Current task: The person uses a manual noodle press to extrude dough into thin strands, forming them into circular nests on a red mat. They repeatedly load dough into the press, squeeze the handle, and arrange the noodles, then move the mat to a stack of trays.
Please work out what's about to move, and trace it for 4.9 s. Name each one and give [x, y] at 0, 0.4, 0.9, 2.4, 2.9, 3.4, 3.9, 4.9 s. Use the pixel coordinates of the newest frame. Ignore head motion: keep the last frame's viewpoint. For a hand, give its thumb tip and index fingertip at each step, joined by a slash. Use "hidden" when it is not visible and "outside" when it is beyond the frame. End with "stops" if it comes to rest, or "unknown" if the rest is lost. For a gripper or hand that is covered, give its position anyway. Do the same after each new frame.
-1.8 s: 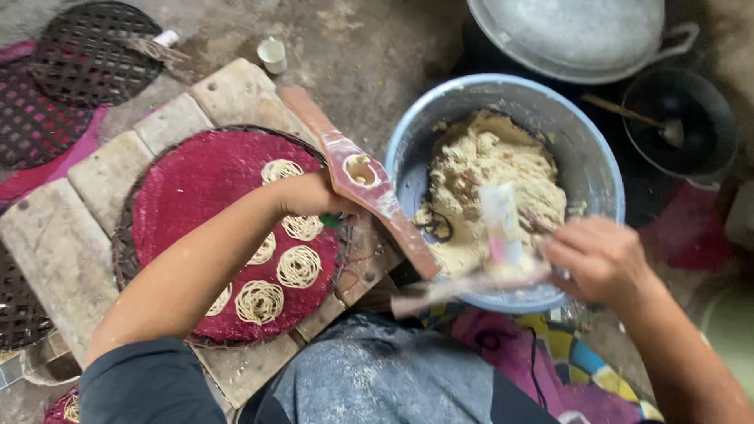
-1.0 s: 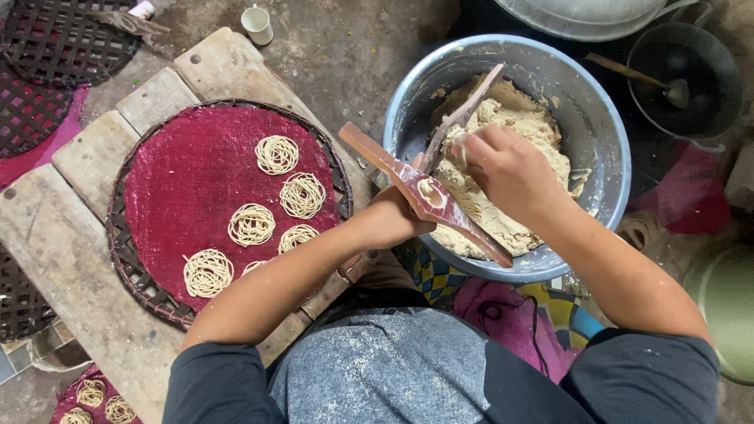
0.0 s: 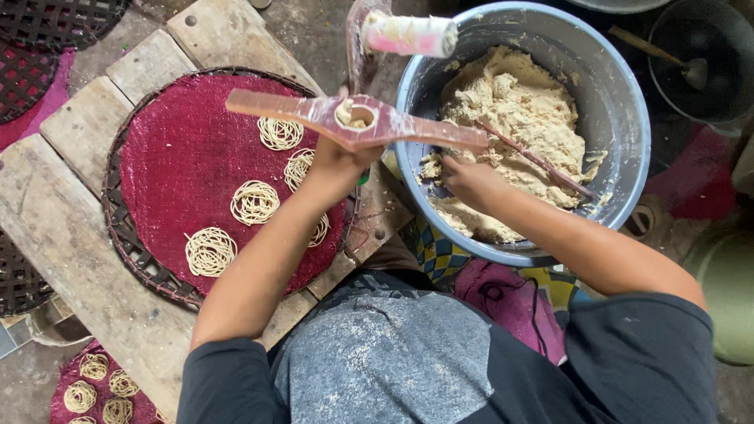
wooden noodle press barrel with green nozzle: [356, 120] [335, 165] [335, 172] [329, 157] [340, 157] [328, 144] [295, 167] [251, 156]
wooden press handle with white plunger: [375, 35] [369, 67] [368, 77] [352, 62] [354, 55] [329, 48] [293, 65] [234, 71]
small lump of dough: hidden hidden hidden hidden hidden [468, 141] [296, 172] [434, 84]
left hand: [386, 146]/[383, 123] [366, 187]/[365, 169] [363, 196]/[362, 169] [356, 184]/[353, 157] [373, 165]/[360, 143] [347, 152]/[328, 112] [333, 171]/[297, 131] [287, 164]/[274, 144]
right hand: [457, 184]/[464, 173] [435, 185]/[436, 187] [409, 153]/[403, 144] [426, 78]/[375, 90] [437, 55]/[384, 73] [466, 142]/[459, 129] [310, 174]/[304, 155] [466, 94]/[436, 65]

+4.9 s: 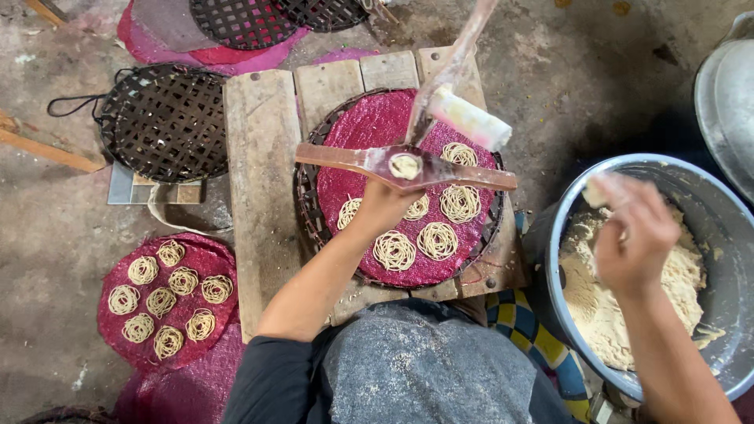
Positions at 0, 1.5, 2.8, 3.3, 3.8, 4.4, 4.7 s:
wooden noodle press barrel with green nozzle: [405, 167] [398, 270] [525, 199] [571, 196] [523, 153] [400, 235] [386, 202]
wooden press handle with white plunger: [438, 104] [436, 255] [549, 246] [590, 220] [563, 169] [437, 202] [415, 177]
woven tray with red mat: [401, 188] [401, 188] [401, 188] [388, 161] [403, 175] stops
small lump of dough: [595, 193] [563, 167] hidden hidden hidden hidden hidden
left hand: [428, 188]/[427, 168] [415, 287]/[426, 254] [357, 132]/[348, 111] [295, 143]/[291, 112] [357, 248]/[369, 219] [287, 151]/[342, 121] [286, 134]/[305, 141]
right hand: [619, 214]/[607, 180] [556, 215]/[580, 166] [515, 294]/[518, 255] [525, 267]/[540, 227] [505, 246]/[505, 208] [478, 215]/[450, 248] [455, 191]/[470, 225]

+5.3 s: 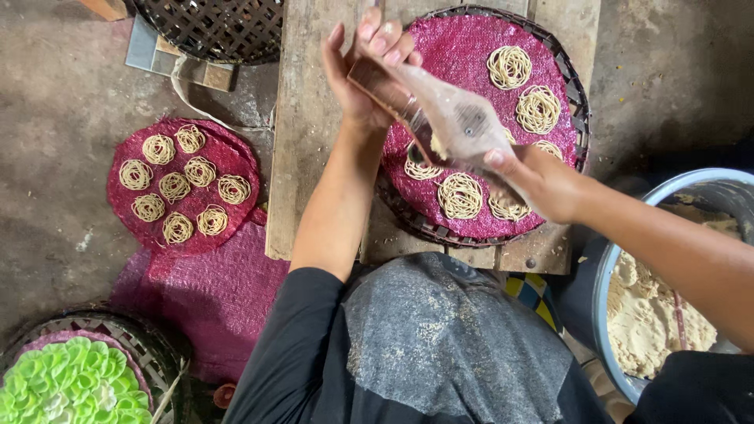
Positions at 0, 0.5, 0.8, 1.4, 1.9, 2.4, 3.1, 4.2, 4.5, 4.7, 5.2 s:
wooden noodle press barrel with green nozzle: [430, 139] [448, 127] [450, 119] [434, 108] [426, 84] [424, 77] [459, 54] [464, 105] [475, 86] [481, 86] [542, 77]
wooden press handle with white plunger: [467, 124] [486, 112] [488, 112] [470, 80] [455, 59] [453, 45] [495, 37] [487, 83] [501, 61] [510, 66] [579, 71]
left hand: [336, 27]/[364, 47] [380, 35]/[431, 51] [410, 97]/[418, 84] outside/[369, 8] outside/[366, 9] outside [384, 53]/[392, 21] outside/[400, 26] outside [423, 19]/[465, 56] [426, 106]/[443, 89]
right hand: [499, 151]/[504, 193] [513, 141]/[507, 154] [511, 141]/[509, 154] [501, 99]/[485, 139] [484, 77]/[506, 126] [485, 67]/[504, 104] [519, 66]/[502, 75] [514, 101]/[523, 135] [533, 84]/[545, 113] [537, 87]/[545, 116] [589, 119]/[549, 122]

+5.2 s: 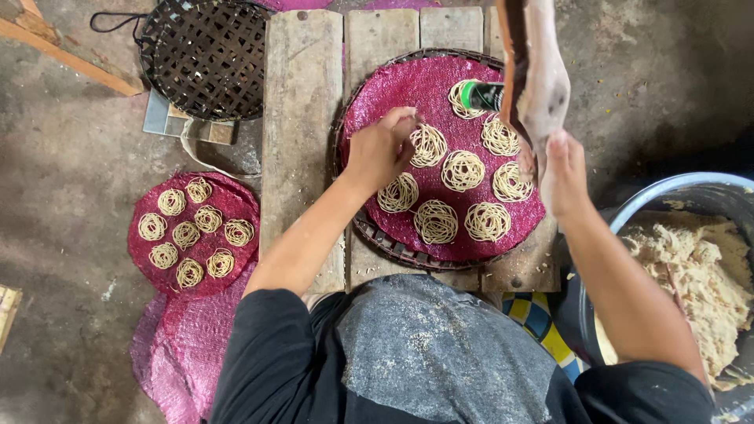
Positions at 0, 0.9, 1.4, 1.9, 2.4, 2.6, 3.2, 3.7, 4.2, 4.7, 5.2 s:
wooden noodle press barrel with green nozzle: [511, 100] [511, 106] [525, 99] [541, 87] [582, 77] [593, 79] [600, 82] [596, 85] [426, 193] [398, 276] [349, 196]
wooden press handle with white plunger: [545, 92] [543, 103] [557, 102] [571, 88] [618, 75] [630, 83] [638, 85] [632, 86] [459, 178] [431, 298] [469, 269]
woven tray with red mat: [442, 159] [442, 159] [442, 159] [441, 162] [445, 169] [448, 176] stops
left hand: [407, 137]/[421, 120] [406, 157]/[419, 143] [407, 142]/[417, 130] [353, 98]/[347, 80] [348, 221]/[338, 204] [357, 223]/[365, 200] [402, 216]/[401, 191] [406, 219]/[408, 195] [422, 201]/[427, 158] [396, 306]/[420, 273] [366, 225]/[378, 196]
right hand: [560, 136]/[526, 141] [554, 143]/[521, 129] [565, 139]/[530, 124] [575, 126]/[538, 125] [613, 126]/[566, 120] [628, 123]/[579, 118] [634, 126]/[584, 117] [629, 131]/[585, 117] [477, 220]/[493, 192] [457, 296]/[462, 268] [509, 265]/[502, 244]

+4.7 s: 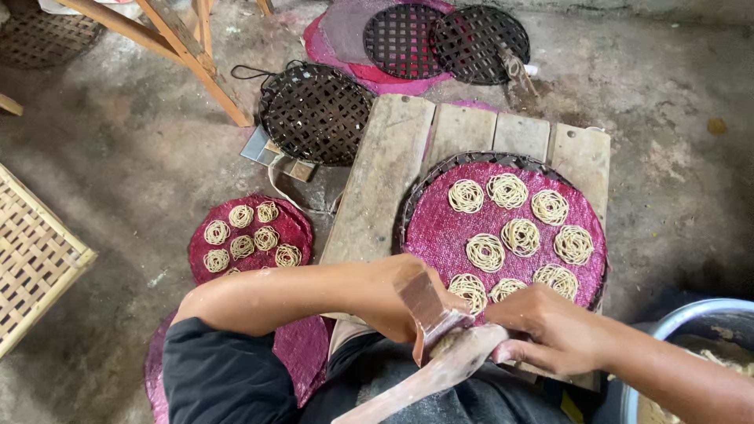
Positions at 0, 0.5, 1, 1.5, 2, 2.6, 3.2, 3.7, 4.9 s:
wooden noodle press barrel with green nozzle: [438, 324] [405, 243] [476, 262] [514, 253] [611, 284] [523, 239] [535, 272] [546, 276] [640, 353]
wooden press handle with white plunger: [465, 356] [504, 340] [551, 247] [591, 217] [690, 251] [604, 218] [627, 257] [633, 262] [741, 387]
left hand: [432, 352]/[459, 326] [413, 273]/[430, 249] [461, 268]/[477, 280] [522, 280]/[523, 272] [622, 306]/[648, 252] [536, 270]/[542, 260] [547, 306]/[565, 278] [560, 310]/[586, 265] [642, 383]/[689, 341]
right hand: [494, 357]/[499, 335] [548, 344]/[540, 325] [606, 236]/[606, 227] [642, 330]/[699, 293] [668, 340]/[689, 321] outside [612, 415]/[621, 402] outside [704, 423]/[713, 418]

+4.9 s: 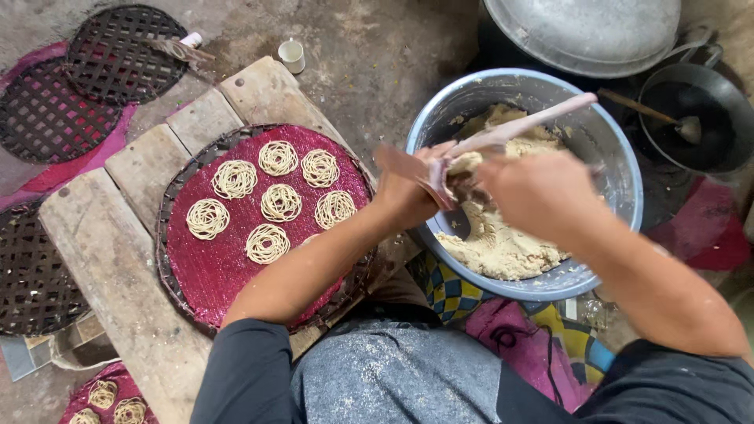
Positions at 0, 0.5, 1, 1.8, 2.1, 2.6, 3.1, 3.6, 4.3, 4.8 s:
wooden noodle press barrel with green nozzle: [438, 179] [426, 159] [416, 161] [419, 159] [435, 184] [433, 178] [463, 136] [436, 164] [334, 255] [295, 179]
wooden press handle with white plunger: [492, 141] [482, 124] [463, 127] [470, 117] [494, 153] [485, 146] [506, 80] [512, 94] [381, 254] [300, 196]
thin wooden spatula: hidden [518, 158] [507, 163] [506, 173] [581, 187] [576, 188] [498, 190] [504, 200] hidden hidden
left hand: [456, 196]/[450, 143] [449, 177]/[446, 131] [441, 185]/[439, 149] [443, 174]/[433, 141] [458, 205]/[458, 160] [456, 200]/[457, 148] [468, 134]/[458, 74] [458, 194]/[467, 187] [346, 273]/[313, 244] [312, 204]/[291, 171]
right hand: [494, 186]/[500, 174] [568, 177]/[571, 168] [544, 174]/[548, 161] [560, 198]/[564, 188] [471, 184]/[459, 173] [491, 193]/[485, 185] [501, 204]/[497, 186] [618, 174]/[606, 84] [355, 274]/[344, 230] [320, 264]/[297, 227]

